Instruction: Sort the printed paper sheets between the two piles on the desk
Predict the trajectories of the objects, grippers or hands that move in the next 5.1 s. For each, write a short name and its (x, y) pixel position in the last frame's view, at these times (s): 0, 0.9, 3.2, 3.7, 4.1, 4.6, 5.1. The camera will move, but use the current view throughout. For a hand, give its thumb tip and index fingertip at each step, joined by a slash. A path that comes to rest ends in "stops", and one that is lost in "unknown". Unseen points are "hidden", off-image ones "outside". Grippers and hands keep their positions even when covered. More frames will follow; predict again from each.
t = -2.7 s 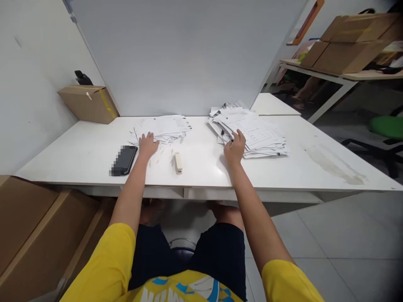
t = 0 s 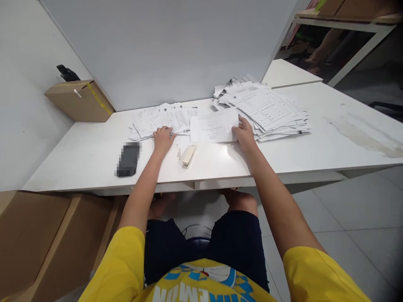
printed sheets with table and paragraphs: (214, 127) (199, 142) (214, 114) (216, 117) (215, 116) (229, 114) (211, 191)
left hand: (175, 134)/(174, 130) (176, 136)/(179, 136) (200, 119)/(191, 103) (197, 117)/(193, 112) (196, 116)/(193, 118) (190, 110)/(196, 117) (215, 146)/(218, 148)
right hand: (231, 129)/(232, 117) (227, 130)/(225, 121) (235, 123)/(237, 121) (237, 124)/(240, 123) (237, 124)/(238, 120) (243, 136)/(245, 131) (237, 196)/(236, 186)

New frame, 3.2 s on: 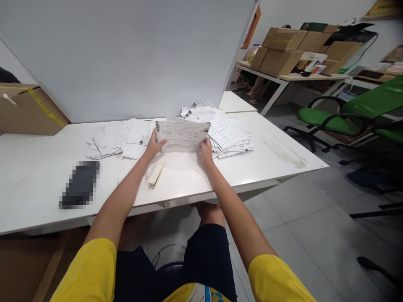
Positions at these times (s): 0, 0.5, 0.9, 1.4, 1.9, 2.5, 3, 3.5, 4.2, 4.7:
cream stapler: (156, 174) (156, 174) (156, 174) (156, 174) (156, 183) (158, 183) (158, 184) (159, 182) stops
printed sheets with table and paragraphs: (183, 135) (184, 138) (184, 136) (195, 136) (182, 212) (187, 210) (187, 205) (188, 204) (239, 154) hidden
left hand: (170, 139)/(161, 123) (166, 137)/(163, 132) (165, 136)/(163, 138) (159, 131)/(166, 137) (184, 166)/(187, 167) (183, 163)/(185, 163) (181, 162)/(184, 162) (181, 161)/(182, 160) (170, 149)/(173, 151) (131, 151)/(124, 147)
right hand: (201, 144)/(202, 142) (203, 145)/(204, 144) (202, 144)/(203, 141) (208, 156)/(209, 151) (205, 216)/(204, 205) (209, 212)/(208, 201) (208, 208)/(207, 197) (210, 207)/(208, 198) (248, 172)/(250, 170) unknown

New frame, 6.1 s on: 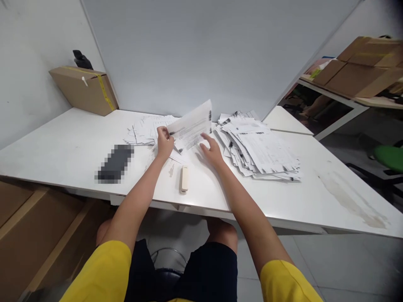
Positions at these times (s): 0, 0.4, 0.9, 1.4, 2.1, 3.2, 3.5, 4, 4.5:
cream stapler: (184, 179) (184, 179) (184, 179) (184, 179) (186, 187) hidden hidden hidden (184, 182)
text sheets with black edge marks: (190, 127) (198, 134) (200, 135) (218, 227) (215, 214) (211, 219) (266, 195) (271, 155) (273, 151)
left hand: (171, 138)/(167, 131) (174, 134)/(171, 129) (182, 140)/(182, 135) (203, 169)/(205, 165) (199, 174)/(202, 170) (197, 176)/(201, 176) (196, 176)/(200, 177) (192, 176)/(197, 176) (191, 172)/(195, 170)
right hand: (200, 144)/(201, 134) (211, 138)/(213, 131) (213, 140)/(213, 136) (239, 228)/(237, 220) (239, 231)/(237, 219) (237, 230)/(234, 221) (289, 219)/(288, 207) (273, 164)/(293, 174) (259, 158)/(285, 164)

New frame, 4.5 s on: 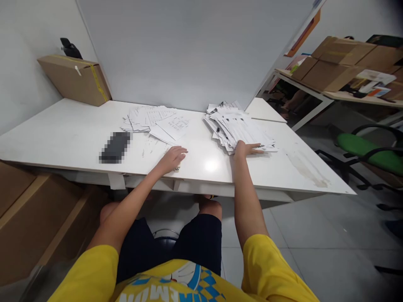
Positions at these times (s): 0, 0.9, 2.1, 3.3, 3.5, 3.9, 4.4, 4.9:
printed form sheets with short text columns: (175, 126) (189, 131) (190, 113) (200, 118) (214, 154) (195, 190) (206, 192) (203, 189)
left hand: (182, 152)/(186, 152) (174, 142)/(176, 138) (175, 127)/(171, 112) (173, 121)/(177, 121) (185, 135)/(189, 136) (190, 154)/(194, 153) (191, 154)/(196, 152) (187, 156)/(191, 161)
right hand: (240, 141)/(260, 145) (194, 134)/(200, 128) (197, 129)/(206, 122) (216, 126)/(218, 122) (218, 156)/(219, 153) (215, 187)/(216, 183) (226, 192)/(227, 187) (223, 189)/(224, 183)

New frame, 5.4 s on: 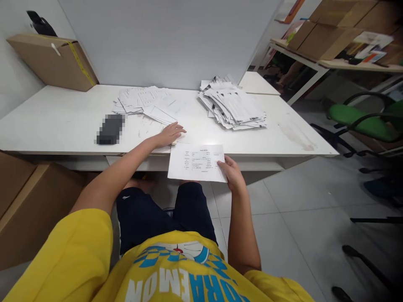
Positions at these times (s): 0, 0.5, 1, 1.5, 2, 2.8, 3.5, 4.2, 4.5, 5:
printed form sheets with short text columns: (198, 163) (234, 119) (232, 110) stops
faint printed sheets with small table: (167, 107) (167, 107) (167, 107) (170, 105) (171, 106) (175, 106) (175, 103) (187, 168) (186, 163) (191, 161)
left hand: (181, 134)/(186, 135) (179, 134)/(182, 134) (158, 122)/(163, 121) (160, 118)/(150, 112) (166, 112)/(163, 108) (161, 108)/(161, 106) (160, 107)/(160, 105) (173, 120)/(176, 121) (177, 130)/(181, 130) (181, 133)/(185, 132)
right hand: (216, 159)/(215, 156) (245, 134)/(246, 131) (235, 111)/(255, 105) (172, 121)/(177, 112) (178, 113)/(176, 116) (188, 103)/(194, 99) (194, 106)/(195, 105) (212, 173)/(212, 167) (208, 169)/(209, 165) (212, 164)/(212, 161)

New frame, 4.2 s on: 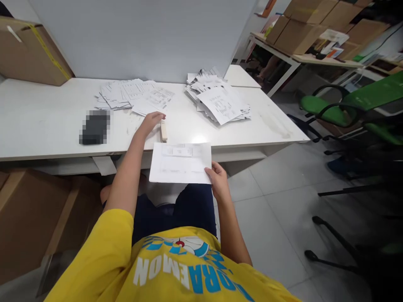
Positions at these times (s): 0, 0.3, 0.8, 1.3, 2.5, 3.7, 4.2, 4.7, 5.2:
cream stapler: (164, 131) (163, 134) (164, 136) (164, 138) stops
faint printed sheets with small table: (181, 163) (179, 159) (183, 156) (183, 152) (227, 103) (220, 91) stops
left hand: (162, 116)/(165, 117) (168, 126)/(171, 126) (171, 129)/(175, 128) (172, 128)/(174, 131) (165, 127)/(169, 127) (147, 113)/(140, 107) (139, 114)/(136, 107) (135, 110)/(138, 107) (142, 115)/(143, 110)
right hand: (205, 166)/(204, 160) (201, 163)/(201, 158) (204, 157)/(203, 154) (205, 153)/(204, 151) (227, 119)/(243, 116) (165, 111)/(167, 102) (166, 111)/(164, 105) (163, 120)/(163, 106) (165, 116)/(169, 105)

